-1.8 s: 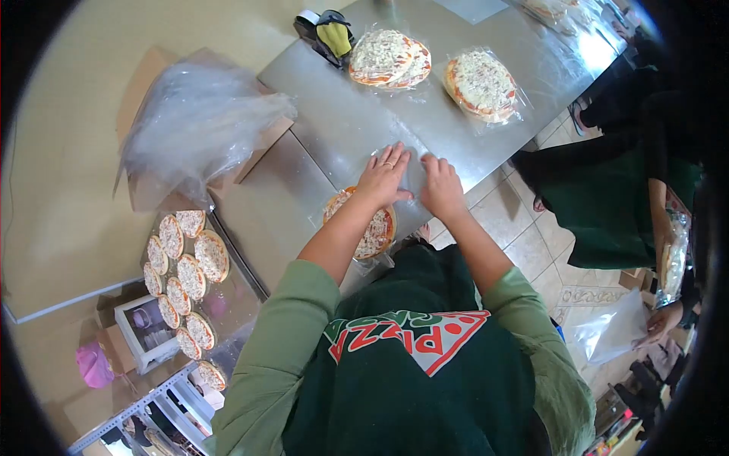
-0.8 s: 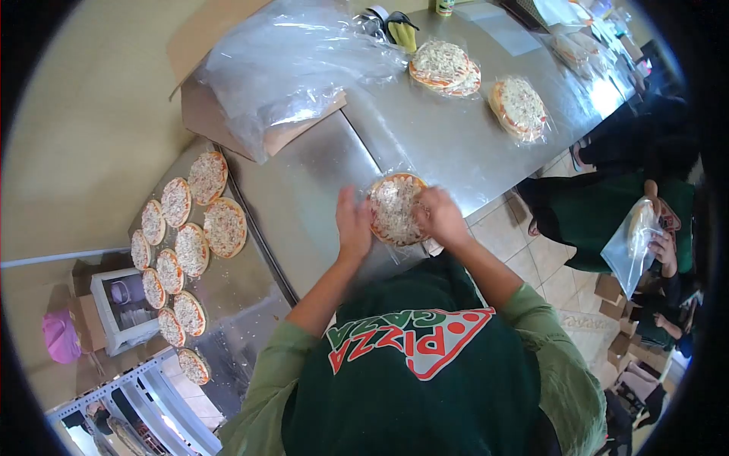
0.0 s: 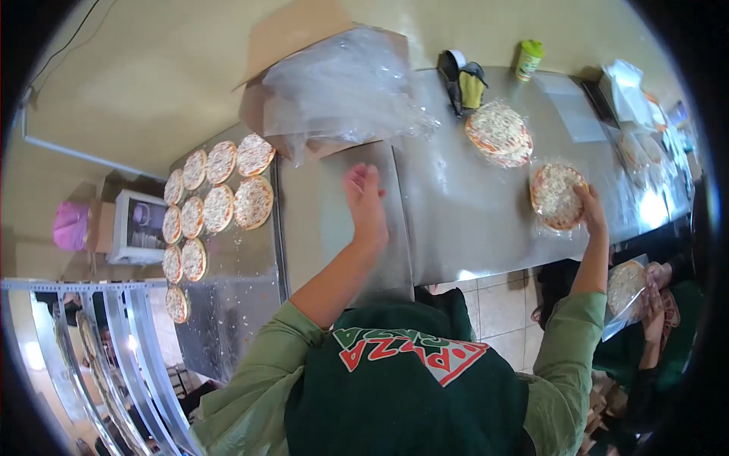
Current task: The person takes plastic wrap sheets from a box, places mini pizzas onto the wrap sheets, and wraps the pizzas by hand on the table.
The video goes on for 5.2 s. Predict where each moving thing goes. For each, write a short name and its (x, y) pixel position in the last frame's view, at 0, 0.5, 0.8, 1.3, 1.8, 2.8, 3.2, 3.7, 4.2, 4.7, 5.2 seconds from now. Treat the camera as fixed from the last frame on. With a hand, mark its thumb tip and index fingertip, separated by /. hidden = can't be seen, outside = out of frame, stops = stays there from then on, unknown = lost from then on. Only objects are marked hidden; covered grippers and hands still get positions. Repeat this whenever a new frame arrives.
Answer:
mini cheese pizza: (558, 195) (552, 198) (513, 207) stops
clear plastic wrap sheet: (558, 196) (551, 198) (513, 207) stops
clear plastic wrap sheet: hidden hidden (332, 109) (304, 180) (283, 227) (277, 251) (300, 237) (331, 213) (367, 258) (381, 261) (387, 253)
left hand: (370, 170)/(363, 165) (333, 118)/(330, 112) (317, 116)/(321, 114) (251, 207)/(262, 199) (214, 261)/(226, 245) (217, 276)/(231, 263) (230, 252)/(247, 243) (306, 244)/(303, 238) (320, 237)/(331, 254) (340, 231)/(351, 252) (310, 249)/(303, 247)
right hand: (577, 186)/(578, 181) (520, 183)/(528, 160) (316, 203)/(305, 180) (318, 111)/(339, 90) (311, 128)/(317, 110) (283, 121)/(289, 86) (283, 284)/(258, 253) (317, 252)/(310, 243) (381, 248)/(374, 250) (422, 221)/(419, 225) (450, 221)/(450, 229)

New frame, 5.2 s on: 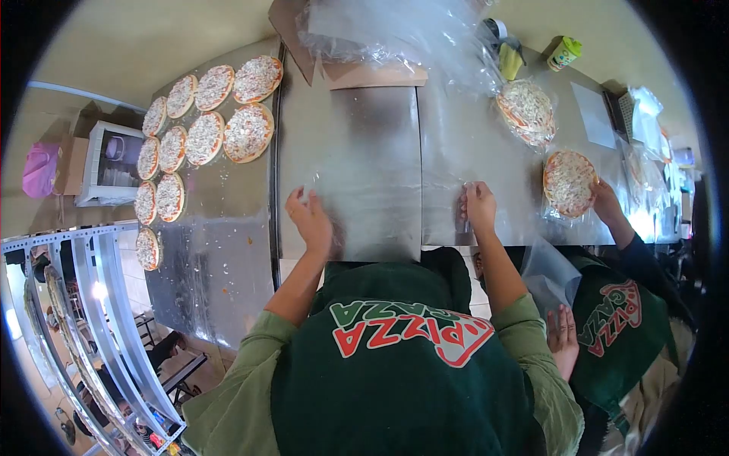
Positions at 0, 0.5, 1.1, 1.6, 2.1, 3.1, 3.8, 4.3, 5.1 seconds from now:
mini cheese pizza: (170, 197) (170, 197) (170, 197) (170, 197) (180, 197) (401, 193) stops
clear plastic wrap sheet: (390, 205) (393, 198) (398, 191) (398, 191) (398, 191) (398, 191) (408, 196) (424, 200) (416, 192)
right hand: (469, 184)/(467, 191) (471, 181)/(472, 171) (431, 192)/(435, 166) (448, 205)/(438, 182) (456, 225)/(457, 203) (375, 241)/(375, 228) (442, 234)/(443, 236) (484, 218)/(496, 207) (480, 208)/(482, 207)

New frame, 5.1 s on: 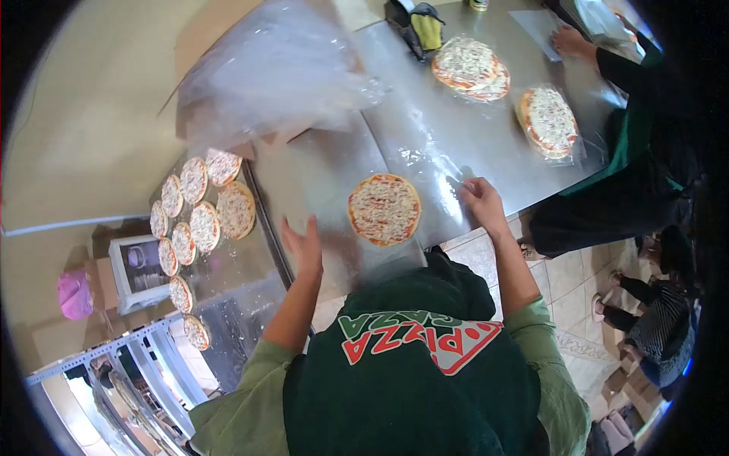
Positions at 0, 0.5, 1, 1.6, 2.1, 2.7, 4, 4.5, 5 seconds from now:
mini cheese pizza: (384, 210) (384, 208) (385, 208) (416, 190) (547, 116) stops
clear plastic wrap sheet: (408, 196) (393, 205) (390, 203) (411, 187) (544, 117) (547, 120) stops
clear plastic wrap sheet: hidden hidden hidden hidden hidden hidden (331, 231) (321, 205) (322, 228)
left hand: (313, 219)/(281, 219) (347, 236)/(331, 214) (388, 214)/(380, 193) (403, 191)/(387, 187) (551, 122)/(511, 86) (422, 159)/(400, 136) (240, 238)/(241, 235) (262, 240)/(276, 250) (248, 287)/(263, 260)
right hand: (462, 190)/(466, 187) (389, 247)/(378, 227) (416, 220)/(422, 204) (445, 182)/(439, 177) (580, 104)/(588, 97) (534, 102)/(541, 84) (266, 118)/(265, 91) (333, 209)/(335, 179) (287, 180)/(285, 163)

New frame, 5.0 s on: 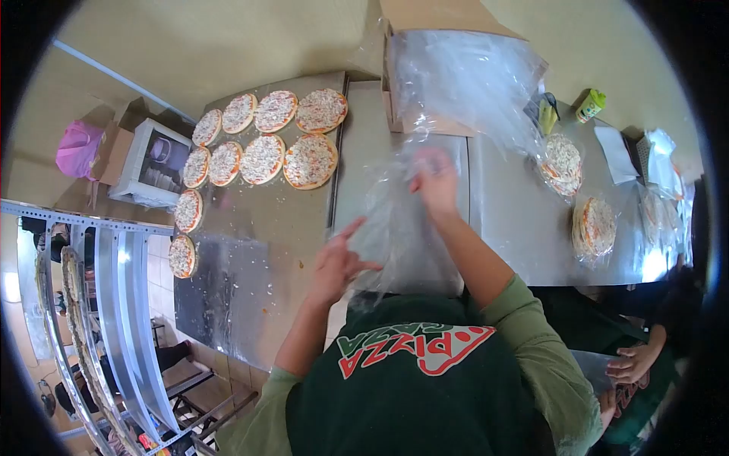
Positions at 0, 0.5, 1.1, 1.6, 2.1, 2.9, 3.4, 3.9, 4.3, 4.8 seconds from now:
mini cheese pizza: (182, 256) (182, 256) (182, 256) (182, 256) (182, 256) (182, 256) (182, 256) (182, 256) (183, 253) (206, 243)
clear plastic wrap sheet: (396, 222) (349, 240) (395, 234) (425, 195) (415, 229) (456, 238) (451, 232) stops
left hand: (335, 238)/(352, 221) (263, 231)/(286, 212) (359, 219)/(369, 209) (443, 223)/(435, 213) (413, 217)/(414, 233) (442, 250)/(447, 222) (427, 247)/(415, 205) (209, 251)/(209, 251) (162, 289)/(182, 273) (195, 272)/(201, 241)
right hand: (414, 164)/(418, 150) (403, 84)/(405, 65) (448, 223)/(415, 224) (462, 223)/(446, 211) (451, 238)/(444, 241) (520, 236)/(523, 235) (506, 242)/(509, 221) (493, 246)/(499, 225) (497, 242)/(499, 221) (498, 243)/(507, 223)

